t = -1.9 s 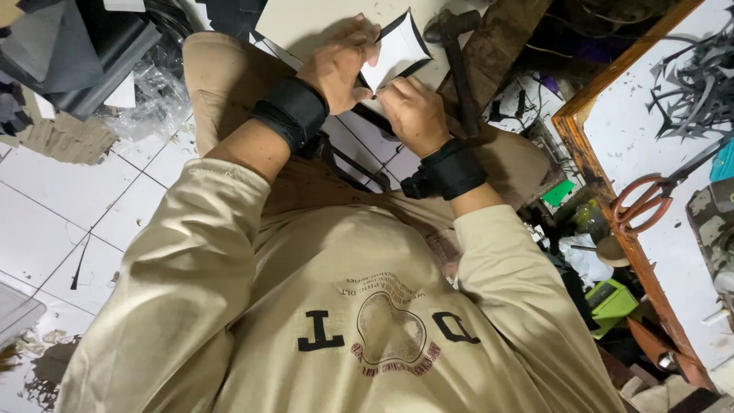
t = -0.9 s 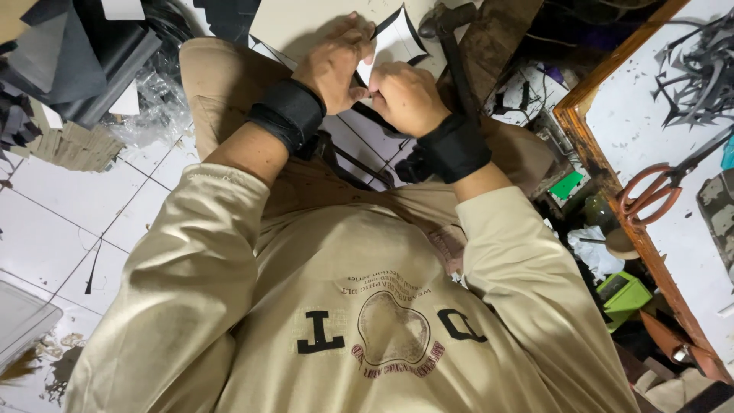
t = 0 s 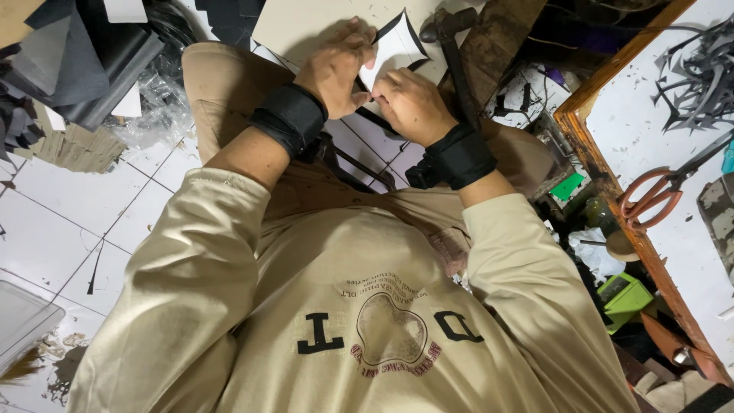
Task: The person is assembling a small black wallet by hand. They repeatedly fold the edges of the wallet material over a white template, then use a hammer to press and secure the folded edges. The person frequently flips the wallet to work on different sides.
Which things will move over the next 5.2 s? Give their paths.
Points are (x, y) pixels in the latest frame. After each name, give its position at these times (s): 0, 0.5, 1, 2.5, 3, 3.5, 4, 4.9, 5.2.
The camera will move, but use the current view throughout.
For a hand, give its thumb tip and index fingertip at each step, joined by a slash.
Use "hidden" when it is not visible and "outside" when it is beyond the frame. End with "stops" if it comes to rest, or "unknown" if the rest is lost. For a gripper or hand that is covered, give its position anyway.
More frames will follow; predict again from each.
small black wallet piece with white backing: (391, 50) (393, 48) (389, 55) (388, 52) (399, 58) (386, 64) (380, 45) (414, 63) (412, 60)
dark metal hammer: (453, 57) (453, 57) (453, 58) (385, 103) (380, 79) (444, 58) (448, 63) hidden hidden
left hand: (364, 96)/(365, 62) (363, 94)/(369, 52) (363, 86)/(364, 64) (343, 55)/(361, 46) (328, 25)/(329, 20) (358, 80)/(333, 50) (361, 54)/(358, 28) (371, 42)/(365, 1) (372, 41)/outside
right hand: (380, 98)/(381, 95) (376, 97)/(379, 88) (446, 66)/(461, 46) (379, 110)/(389, 99) (375, 91)/(392, 83) (438, 72)/(449, 58) (441, 84)/(458, 57) (436, 54)/(466, 14) (436, 51)/(462, 11)

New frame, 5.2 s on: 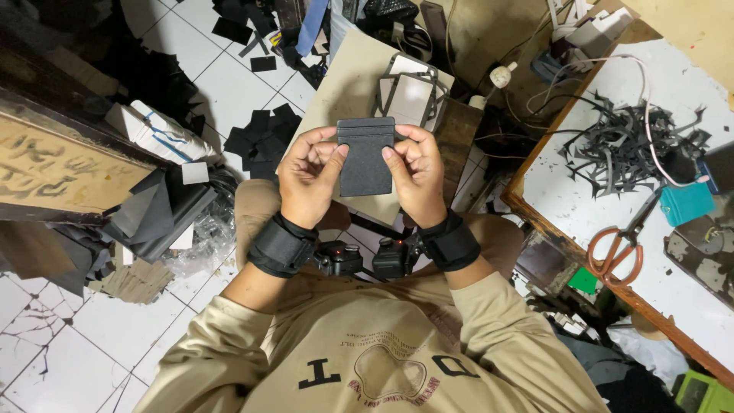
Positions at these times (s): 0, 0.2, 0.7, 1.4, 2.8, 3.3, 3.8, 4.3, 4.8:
small black wallet piece with white backing: (366, 156) (365, 157) (360, 157) (363, 158) (367, 163) (357, 171) stops
left hand: (343, 151)/(335, 130) (342, 152)/(335, 130) (339, 153)/(330, 129) (339, 154)/(333, 141) (344, 158)/(337, 147) (331, 166)/(324, 146) (363, 197)/(365, 181) (364, 196)/(360, 182) (363, 193)/(358, 182)
right hand: (387, 152)/(398, 129) (385, 153)/(396, 130) (381, 154)/(392, 125) (385, 155)/(393, 141) (386, 159)/(388, 150) (371, 201)/(376, 176) (374, 201)/(374, 191) (376, 198)/(377, 197) (372, 195)/(375, 191)

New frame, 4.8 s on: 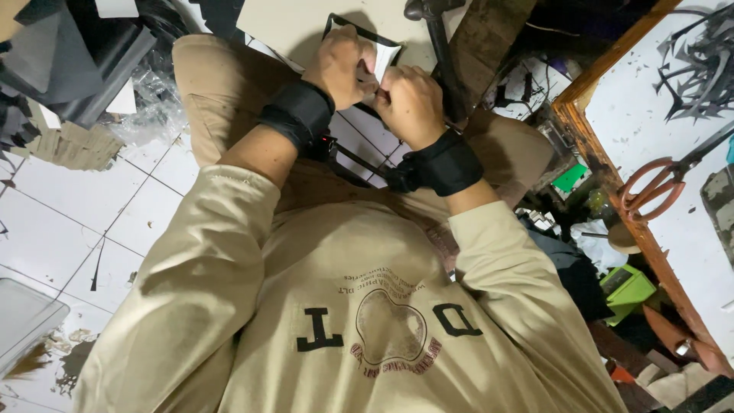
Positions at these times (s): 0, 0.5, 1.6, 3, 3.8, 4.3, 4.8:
left hand: (370, 86)/(366, 70) (370, 90)/(379, 82) (366, 93)/(373, 85) (353, 82)/(364, 66) (355, 83)/(369, 65) (362, 90)/(367, 67) (363, 89)/(368, 63)
right hand: (383, 92)/(389, 87) (383, 94)/(386, 90) (379, 98)/(379, 90) (371, 98)/(370, 92) (374, 93)/(375, 87) stops

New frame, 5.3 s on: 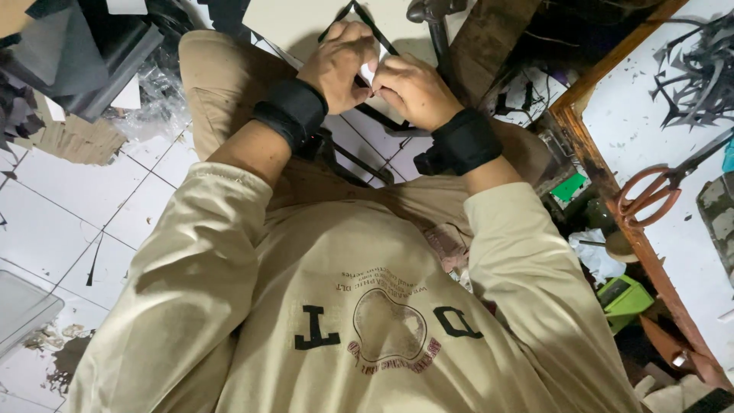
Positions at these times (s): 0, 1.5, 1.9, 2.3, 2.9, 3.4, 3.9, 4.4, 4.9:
small black wallet piece with white backing: (366, 52) (365, 52) (366, 53) (367, 53) (363, 68) (425, 70) (439, 85) (416, 72) (385, 50)
dark metal hammer: (440, 44) (400, 115) (395, 114) (402, 108) (444, 53) (446, 57) (448, 62) stops
left hand: (367, 92)/(371, 65) (352, 77)/(368, 70) (350, 77)/(369, 72) (353, 75)/(373, 56) (350, 91)/(362, 84) (402, 60)/(395, 41) (412, 77)/(416, 13) (411, 68)/(418, 54) (375, 93)/(382, 83)
right hand: (379, 94)/(379, 91) (396, 129)/(409, 119) (390, 127)/(407, 119) (397, 120)/(410, 113) (440, 73)/(453, 54) (451, 70)/(451, 85) (464, 77)/(450, 87) (426, 78)/(428, 70) (385, 108)/(387, 98)

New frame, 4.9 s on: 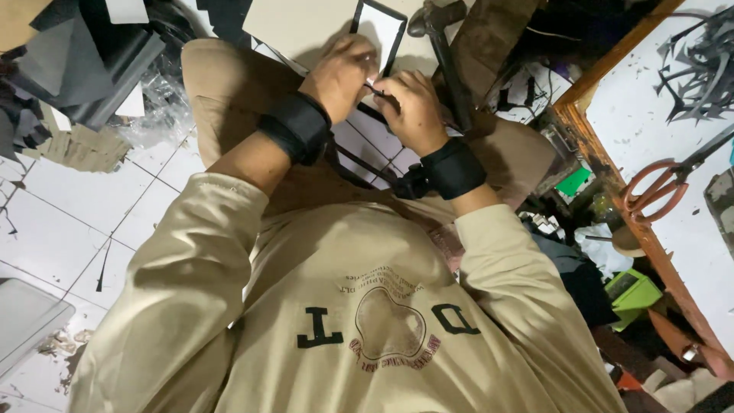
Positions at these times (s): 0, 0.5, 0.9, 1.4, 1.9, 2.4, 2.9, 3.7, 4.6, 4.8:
left hand: (367, 84)/(373, 75) (363, 91)/(369, 79) (363, 89)/(369, 79) (358, 89)/(367, 83) (364, 89)/(375, 86) (363, 96)/(367, 87) (360, 98)/(366, 88) (358, 99)/(366, 96) (350, 88)/(355, 77) (350, 90)/(354, 77)

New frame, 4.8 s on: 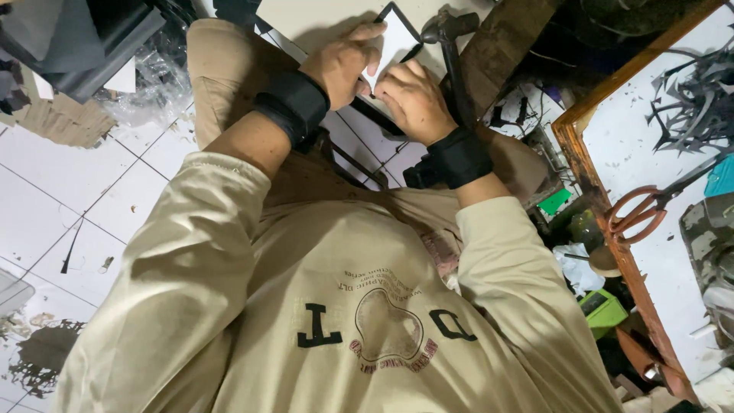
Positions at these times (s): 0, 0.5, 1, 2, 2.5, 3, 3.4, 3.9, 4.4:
small black wallet piece with white backing: (390, 46) (392, 41) (390, 43) (389, 45) (387, 46) (388, 44) (383, 53) (395, 47) (428, 54)
dark metal hammer: (453, 64) (453, 64) (453, 64) (453, 57) (401, 114) (398, 111) (419, 84) (450, 63) hidden
left hand: (360, 84)/(366, 71) (367, 88)/(369, 70) (370, 92)/(368, 79) (365, 88)/(362, 76) (349, 71)/(358, 71) (350, 69)/(363, 65) (345, 89)/(356, 76) (378, 31)/(380, 13) (420, 26)/outside
right hand: (381, 96)/(380, 95) (380, 96)/(380, 87) (382, 93)/(381, 92) (431, 58)/(462, 29) (392, 118)/(400, 102) (386, 117)/(400, 106) (411, 94)/(419, 81) (440, 76)/(455, 49) (453, 56)/(477, 12)

